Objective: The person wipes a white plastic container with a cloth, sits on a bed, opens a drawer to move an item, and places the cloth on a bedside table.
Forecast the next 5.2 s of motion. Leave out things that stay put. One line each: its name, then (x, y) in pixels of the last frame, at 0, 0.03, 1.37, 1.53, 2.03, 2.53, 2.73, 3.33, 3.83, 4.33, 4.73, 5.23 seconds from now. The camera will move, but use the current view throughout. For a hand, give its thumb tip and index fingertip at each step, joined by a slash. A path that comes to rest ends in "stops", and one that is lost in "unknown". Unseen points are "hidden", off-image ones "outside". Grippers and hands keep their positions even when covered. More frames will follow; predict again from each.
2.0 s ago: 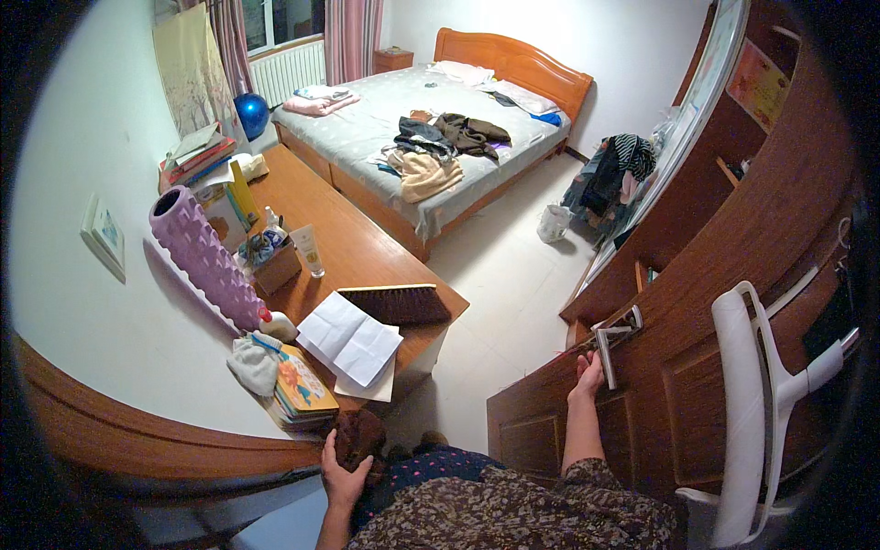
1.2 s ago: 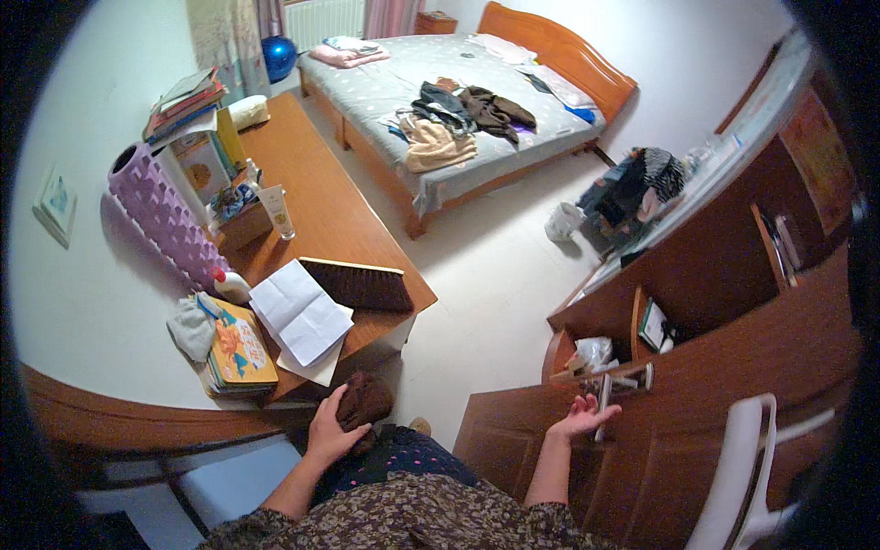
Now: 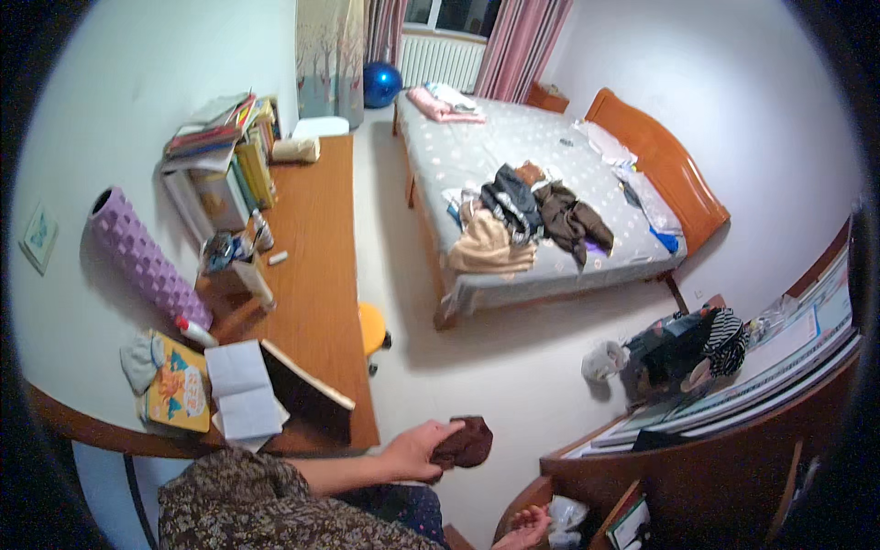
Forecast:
brown cloth: (466, 443) (475, 438) (491, 256) (477, 229) (461, 176) (427, 152) (410, 134) (386, 101) (394, 90) (371, 91) (342, 102) (329, 126)
left hand: (447, 466)/(462, 423) (455, 465)/(471, 421) (470, 272)/(465, 271) (452, 236)/(448, 227) (457, 183)/(455, 166) (409, 152)/(407, 138) (399, 134)/(399, 121) (400, 102)/(396, 94) (389, 90)/(384, 88) (357, 101)/(353, 106) (350, 119)/(344, 124) (336, 136)/(327, 141)
right hand: (544, 521)/(531, 505) (541, 508)/(526, 492) (516, 257)/(516, 247) (507, 232)/(502, 222) (470, 180)/(458, 186) (438, 154)/(431, 162) (426, 132)/(416, 138) (403, 96)/(392, 101) (396, 93)/(392, 99) (372, 88)/(373, 90) (348, 103)/(344, 102) (338, 132)/(328, 129)

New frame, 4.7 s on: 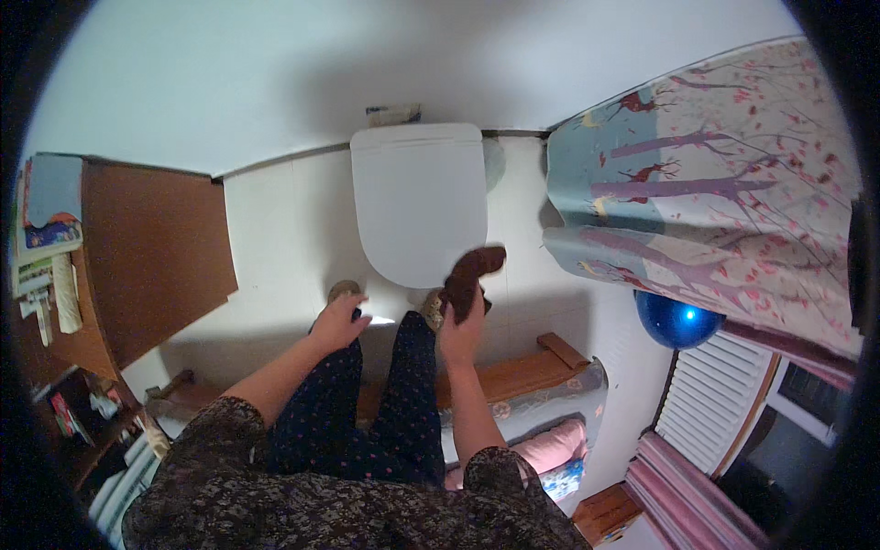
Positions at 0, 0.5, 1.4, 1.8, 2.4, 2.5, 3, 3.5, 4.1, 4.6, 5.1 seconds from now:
brown cloth: (470, 275) (433, 226) (449, 134) (456, 217) (420, 133) (459, 139) (462, 252) (387, 163) (379, 231) (414, 259) (472, 198)
left hand: (368, 316)/(362, 294) (395, 252)/(367, 232) (418, 271)/(368, 232) (417, 269)/(369, 232) (419, 272)/(367, 232) (418, 271)/(367, 232) (418, 271)/(367, 230) (427, 267)/(375, 230) (357, 259)/(335, 254) (389, 220)/(379, 210) (396, 268)/(378, 217)
right hand: (446, 304)/(472, 284) (402, 258)/(422, 226) (436, 140)/(446, 119) (445, 236)/(451, 213) (412, 139)/(412, 119) (446, 147)/(450, 127) (455, 265)/(462, 241) (355, 179)/(358, 152) (361, 267)/(352, 248) (434, 289)/(416, 284) (467, 203)/(471, 183)

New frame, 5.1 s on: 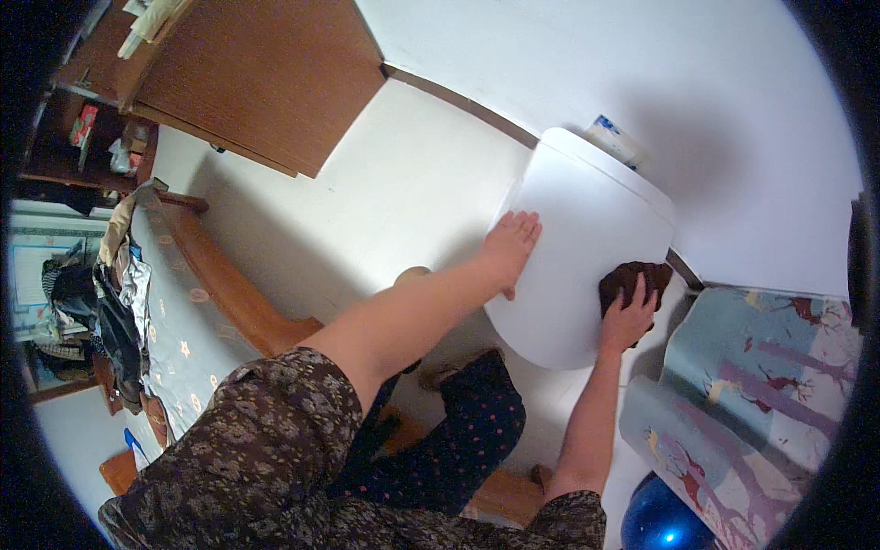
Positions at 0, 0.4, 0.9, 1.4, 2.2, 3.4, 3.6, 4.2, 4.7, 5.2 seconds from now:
brown cloth: (634, 289) (651, 267) (595, 351) (480, 324) (569, 444) (555, 461) (554, 466) (555, 458) (564, 461) (590, 357)
white plastic container lid: (580, 247) (580, 247) (580, 247) (580, 247) (594, 265) (584, 253) (574, 244) (577, 243) (561, 236) (561, 236)
left hand: (506, 295)/(536, 225) (511, 296)/(539, 224) (533, 287)/(541, 216) (498, 289)/(531, 214) (516, 257)/(504, 258) (505, 249)/(489, 250) (493, 256)/(486, 265) (540, 312)/(528, 239) (490, 326)/(527, 257) (596, 282)/(611, 255)
right hand: (624, 290)/(645, 273) (653, 254)/(672, 240) (609, 335)/(630, 339) (502, 322)/(498, 341) (595, 458)/(591, 440) (580, 470)/(578, 458) (579, 475)/(578, 462) (577, 464)/(575, 455) (590, 472)/(588, 460) (593, 369)/(587, 355)

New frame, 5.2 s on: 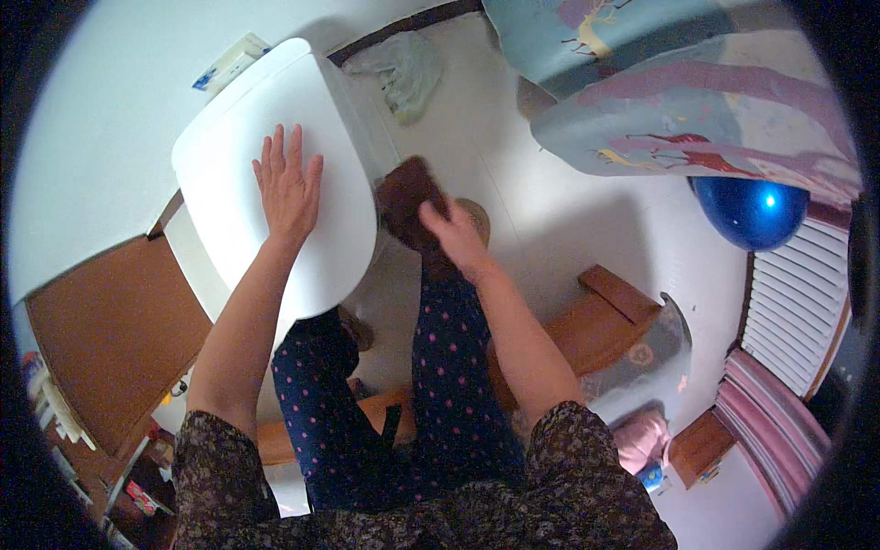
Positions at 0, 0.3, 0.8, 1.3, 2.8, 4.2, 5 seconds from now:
brown cloth: (411, 202) (376, 168) (373, 131) (360, 126) (380, 146) (431, 186) (273, 291)
left hand: (316, 163)/(296, 132) (317, 162)/(298, 131) (315, 161)/(296, 130) (317, 163)/(296, 130) (317, 160)/(299, 126) (333, 159)/(308, 124) (270, 328)/(276, 258)
right hand: (420, 209)/(415, 199) (371, 169)/(374, 144) (367, 109)/(368, 118) (355, 114)/(355, 110) (375, 127)/(378, 134) (420, 182)/(416, 203) (274, 293)/(305, 273)

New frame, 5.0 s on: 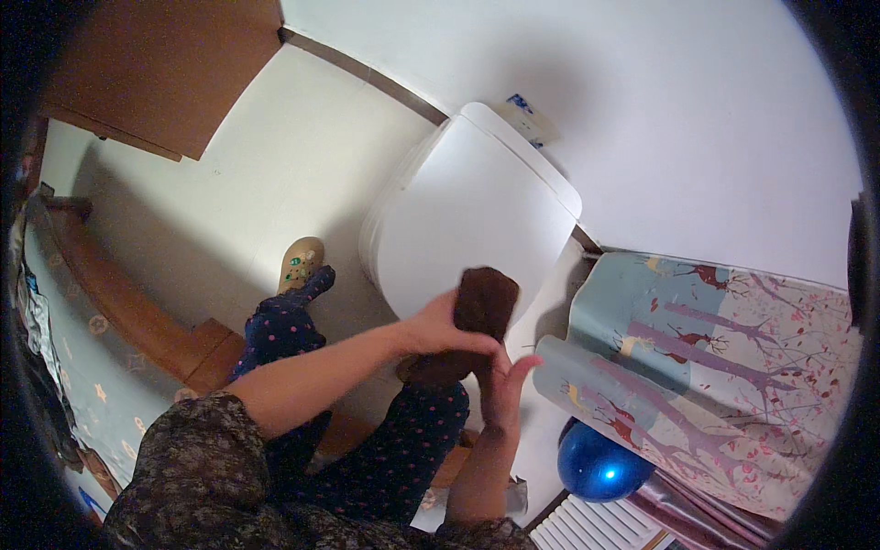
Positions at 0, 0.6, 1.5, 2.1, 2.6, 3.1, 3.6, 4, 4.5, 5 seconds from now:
brown cloth: (476, 316) (449, 122) (440, 144) (382, 244) (433, 147) (396, 233) (436, 129) (368, 232) (392, 171) (377, 194)
left hand: (492, 350)/(492, 301) (464, 133)/(458, 104) (449, 153)/(445, 123) (378, 278)/(408, 239) (472, 167)/(492, 134) (394, 303)/(432, 269) (446, 115)/(441, 103) (376, 208)/(373, 221) (410, 158)/(410, 166) (391, 178)/(386, 187)
right hand: (538, 349)/(480, 321) (468, 241)/(495, 220) (469, 241)/(496, 218) unknown

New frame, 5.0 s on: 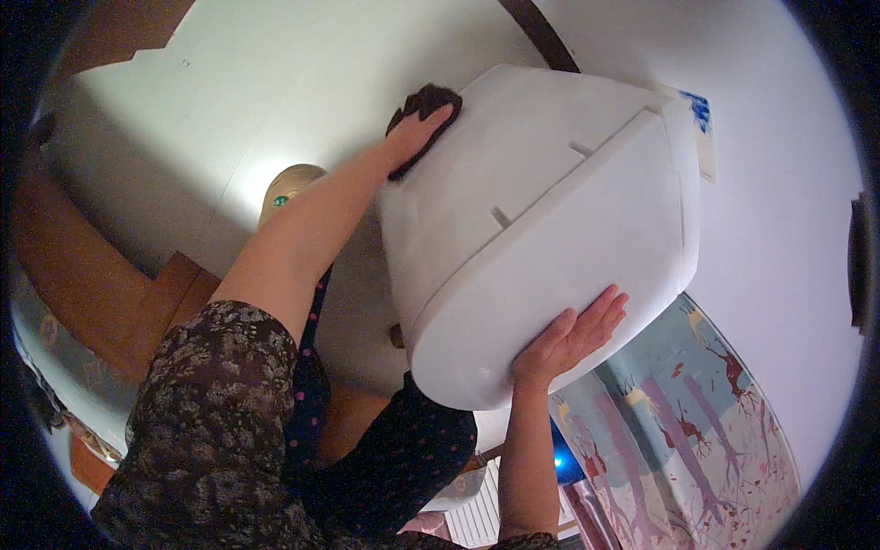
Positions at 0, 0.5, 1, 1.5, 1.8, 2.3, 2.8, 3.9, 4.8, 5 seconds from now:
brown cloth: (424, 121) (386, 298) (460, 145) (480, 124) (365, 204) (294, 304) (303, 274) (302, 540) (356, 543) (414, 490)
left hand: (452, 108)/(437, 110) (396, 244)/(430, 265) (475, 171)/(469, 155) (495, 127)/(470, 125) (351, 166)/(375, 186) (216, 255)/(300, 243) (227, 242)/(297, 221) outside outside outside/(340, 519)
right hand: (570, 309)/(614, 289) (571, 304)/(614, 285) (561, 299)/(608, 280) (553, 293)/(605, 276) (552, 289)/(604, 274) (471, 315)/(524, 296) (468, 319)/(527, 302) outside/(461, 532) outside/(389, 531) (425, 505)/(443, 475)

